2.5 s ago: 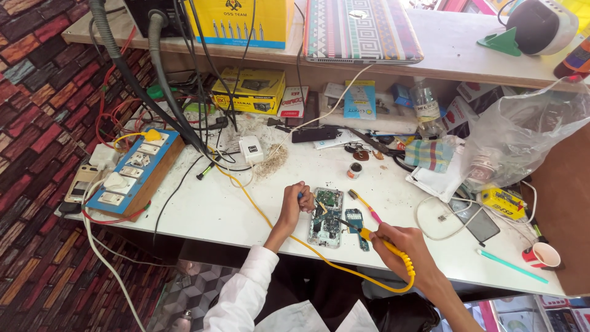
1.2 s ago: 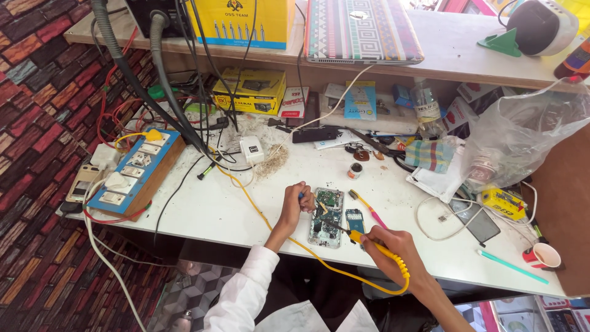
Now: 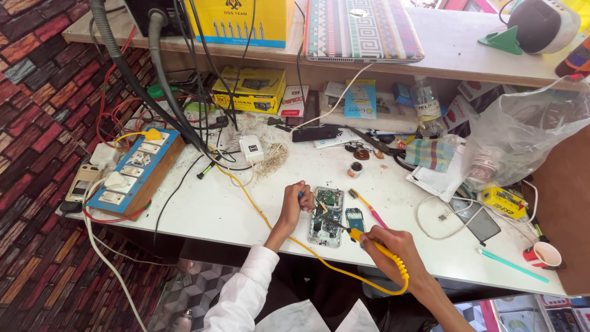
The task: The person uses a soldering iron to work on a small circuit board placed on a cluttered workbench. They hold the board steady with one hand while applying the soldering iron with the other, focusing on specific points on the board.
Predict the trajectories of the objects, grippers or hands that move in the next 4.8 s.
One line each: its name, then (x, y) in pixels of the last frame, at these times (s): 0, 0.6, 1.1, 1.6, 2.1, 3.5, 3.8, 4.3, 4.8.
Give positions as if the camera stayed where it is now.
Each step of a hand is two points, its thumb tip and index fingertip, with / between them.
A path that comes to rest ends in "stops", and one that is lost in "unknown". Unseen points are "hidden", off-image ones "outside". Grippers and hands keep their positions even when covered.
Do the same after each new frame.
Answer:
yellow soldering iron: (367, 241) (367, 241) (366, 239) (377, 234) (377, 237) (379, 237) (378, 237) (378, 234) (380, 232)
right hand: (363, 240)/(369, 242) (363, 239)/(371, 243) (362, 238)/(370, 242) (373, 233)/(381, 237) (373, 235)/(380, 238) (378, 233)/(384, 239) (377, 233)/(383, 239) (379, 228)/(386, 237) (381, 226)/(387, 235)

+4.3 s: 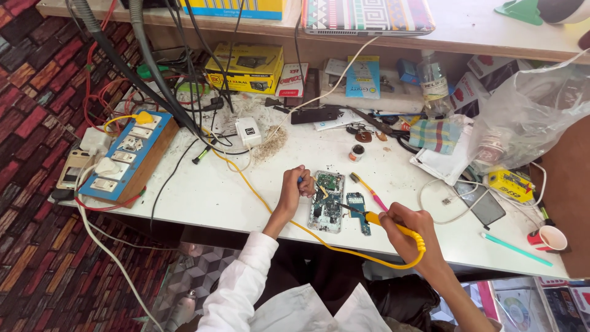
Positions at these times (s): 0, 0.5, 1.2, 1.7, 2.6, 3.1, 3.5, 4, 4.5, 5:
right hand: (383, 216)/(390, 225) (385, 214)/(391, 222) (382, 215)/(388, 224) (382, 216)/(390, 223) (379, 218)/(384, 224) (377, 220)/(383, 225) (377, 220)/(383, 225) (379, 218)/(385, 226) (374, 219)/(380, 226) (372, 219)/(377, 226)

